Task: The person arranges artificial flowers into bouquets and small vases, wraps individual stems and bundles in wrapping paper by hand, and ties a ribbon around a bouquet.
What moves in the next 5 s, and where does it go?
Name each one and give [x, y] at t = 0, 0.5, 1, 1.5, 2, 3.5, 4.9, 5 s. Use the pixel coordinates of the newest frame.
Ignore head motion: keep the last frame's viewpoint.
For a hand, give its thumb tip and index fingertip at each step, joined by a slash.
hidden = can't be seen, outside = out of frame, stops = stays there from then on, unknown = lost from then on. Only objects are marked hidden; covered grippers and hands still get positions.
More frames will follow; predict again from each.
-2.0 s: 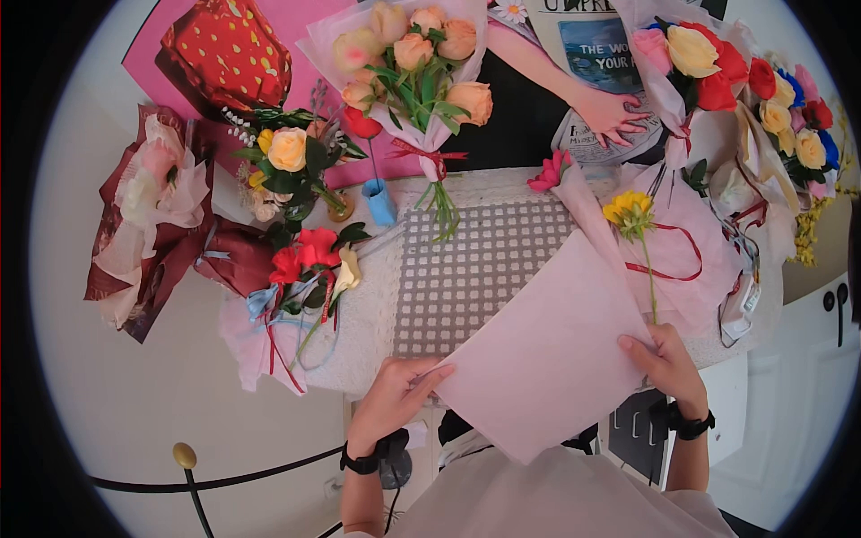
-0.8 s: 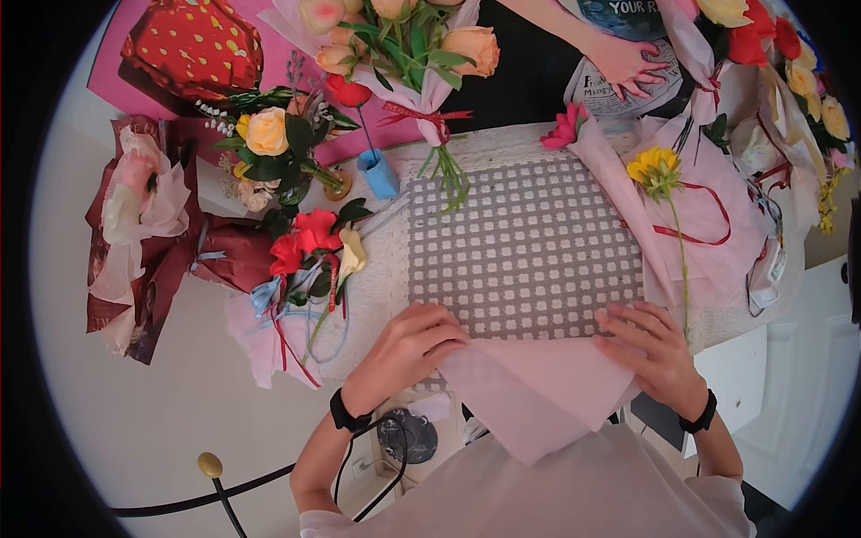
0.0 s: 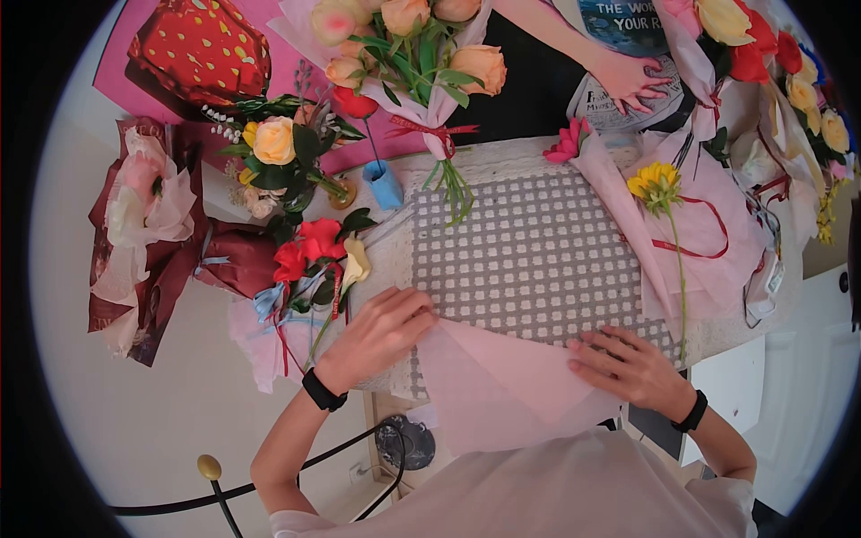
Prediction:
pink wrapping paper sheet: [514, 377] [525, 362] [527, 357] [540, 354] [543, 354] [541, 353] [546, 367] [546, 368]
left hand: [425, 329]/[425, 323] [428, 325]/[427, 319] [434, 321]/[432, 318] [460, 357]/[496, 320] [469, 361]/[492, 317] [474, 333]/[480, 307] [491, 336]/[488, 328] [491, 336]/[488, 328]
right hand: [605, 376]/[580, 359] [628, 349]/[604, 324] [609, 349]/[575, 325] [611, 348]/[588, 318] [619, 340]/[604, 300] [572, 380]/[589, 312] [622, 325]/[621, 312] [621, 331]/[618, 313]

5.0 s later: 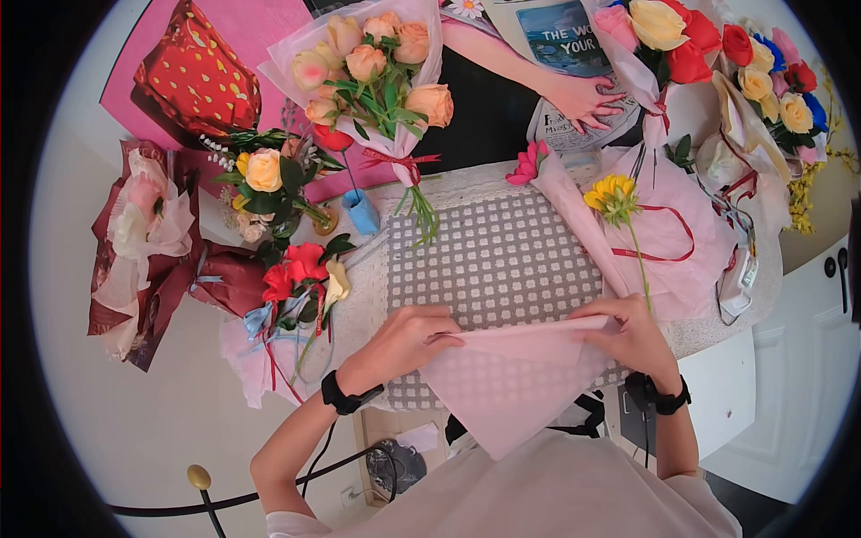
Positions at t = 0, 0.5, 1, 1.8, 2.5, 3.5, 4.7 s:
left hand: [458, 345]/[455, 337] [452, 348]/[453, 343] [428, 356]/[443, 339] [413, 360]/[435, 332] [401, 357]/[424, 326] [419, 365]/[427, 339] [445, 380]/[487, 350]
right hand: [583, 335]/[578, 318] [584, 357]/[581, 348] [587, 366]/[593, 360] [592, 373]/[598, 373] [593, 377]/[598, 376] [598, 376]/[608, 377] [501, 430]/[511, 363]

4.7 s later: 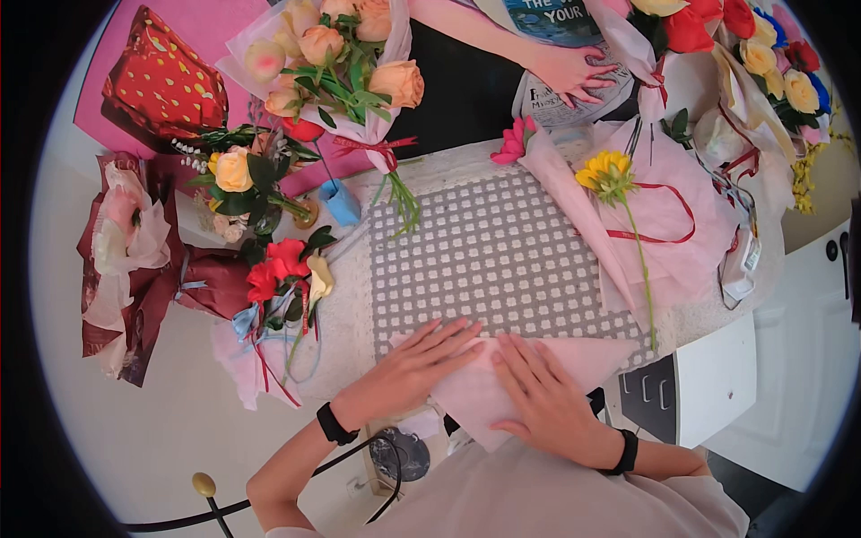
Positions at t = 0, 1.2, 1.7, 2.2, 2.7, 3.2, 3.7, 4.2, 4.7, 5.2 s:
pink wrapping paper sheet: [511, 375] [495, 378] [486, 374] stops
left hand: [435, 376]/[477, 344] [411, 349]/[413, 339] [386, 360]/[390, 350] [384, 360]/[391, 340] [372, 353]/[379, 335] [368, 353]/[385, 332] [363, 347]/[382, 330] [368, 352]/[382, 331] [391, 375]/[406, 336] [433, 401]/[456, 357]
right hand: [495, 427]/[502, 357] [556, 360]/[554, 346] [553, 392]/[550, 383] [554, 399]/[529, 367] [557, 404]/[533, 370] [560, 403]/[532, 370] [559, 403]/[532, 371] [560, 403]/[531, 372] [547, 414]/[532, 373] [526, 414]/[511, 381]

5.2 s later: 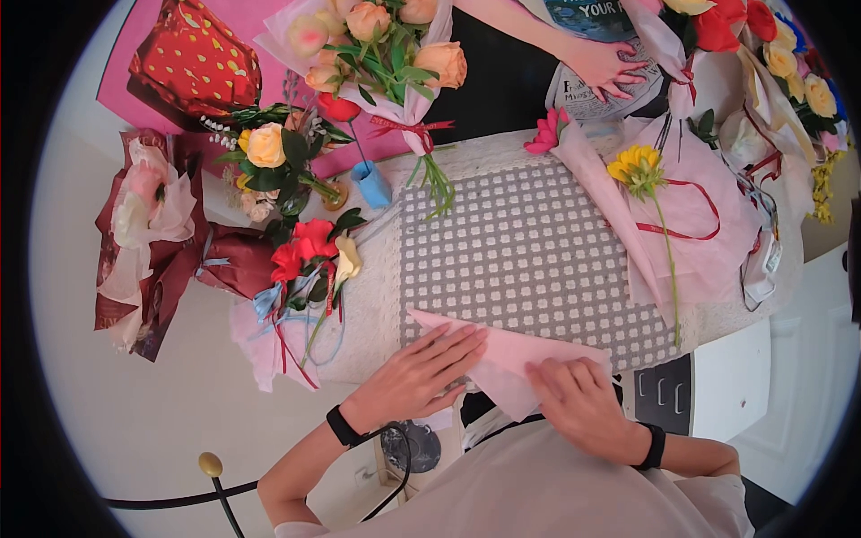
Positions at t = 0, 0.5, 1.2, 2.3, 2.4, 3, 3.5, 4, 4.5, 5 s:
pink wrapping paper sheet: [517, 360] [512, 358] [516, 352] [527, 353] [526, 354] [518, 350] [538, 334] [551, 326] [571, 321] [567, 320]
left hand: [457, 387]/[484, 342] [461, 378]/[480, 341] [459, 335]/[453, 329] [498, 393]/[518, 345] [497, 393]/[514, 347] [439, 336]/[450, 324] [454, 349]/[453, 340] [485, 377]/[523, 342] [503, 391]/[519, 341] [539, 386]/[535, 330]
right hand: [550, 404]/[538, 369] [533, 393]/[530, 385] [543, 366]/[549, 364] [547, 375]/[540, 341] [531, 391]/[519, 352] [542, 384]/[528, 345] [572, 360]/[554, 326] [583, 355]/[569, 314] [510, 393]/[527, 329] [535, 381]/[568, 313]

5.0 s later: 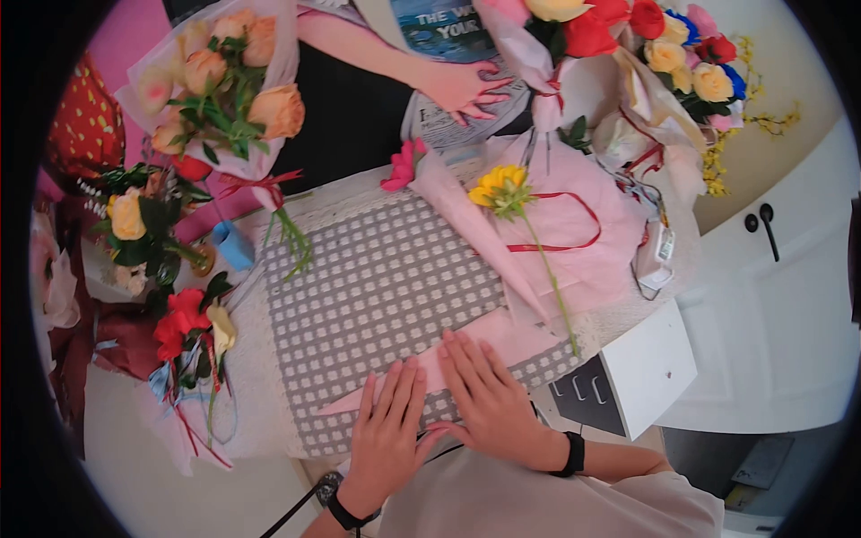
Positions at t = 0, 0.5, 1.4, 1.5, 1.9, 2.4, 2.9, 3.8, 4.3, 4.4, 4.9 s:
pink wrapping paper sheet: [451, 359] [464, 354] [443, 360] [437, 364] stops
piece of clear tape: hidden hidden [538, 346] [477, 365] [448, 351] [452, 344] stops
left hand: [441, 428]/[419, 376] [440, 409]/[431, 368] [432, 387]/[429, 371] [432, 387]/[430, 371] [432, 395]/[431, 359] [435, 396]/[435, 356] [435, 392]/[444, 350] [451, 391]/[446, 354] [451, 393]/[458, 357] stops
right hand: [435, 425]/[450, 352] [650, 287]/[663, 266] [565, 335]/[569, 329] [501, 358]/[504, 351] [462, 343]/[465, 342] [465, 335]/[470, 334] [466, 337]/[469, 335] [473, 334]/[476, 311] [471, 332]/[469, 326] stops

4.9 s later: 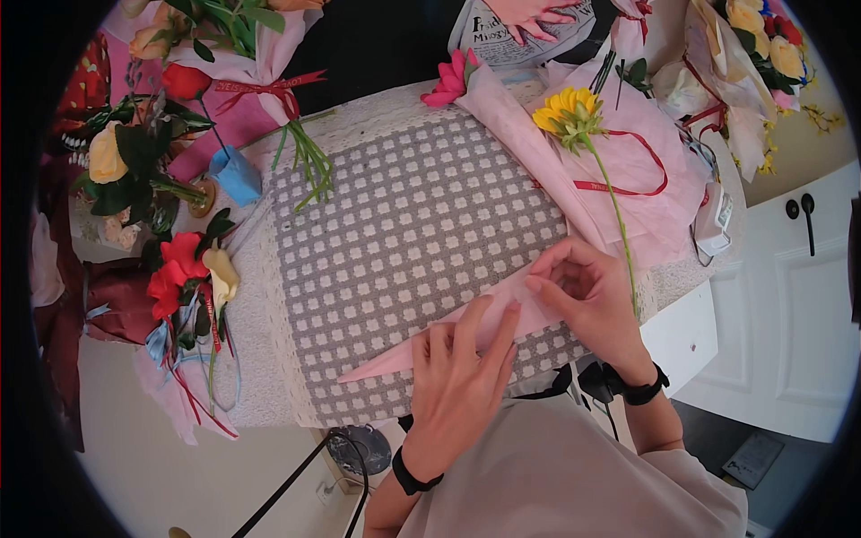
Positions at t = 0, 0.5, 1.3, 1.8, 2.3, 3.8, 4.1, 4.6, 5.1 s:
pink wrapping paper sheet: [487, 319] [485, 317] [487, 315] [492, 312] [501, 311] [502, 440] [499, 439] [510, 435] [497, 456]
left hand: [503, 351]/[512, 309] [498, 352]/[506, 310] [503, 351]/[505, 298] [498, 357]/[502, 307] [489, 351]/[483, 306] [487, 435]/[487, 428] [472, 447]/[479, 433] [464, 453]/[474, 433] [512, 467]/[504, 441]
right hand: [533, 282]/[536, 274] [531, 284]/[535, 278] [542, 292]/[547, 261] [513, 358]/[516, 287] [514, 357]/[532, 281] [522, 433]/[528, 425] [528, 433]/[534, 418] [559, 440]/[549, 431] [539, 481]/[531, 470]

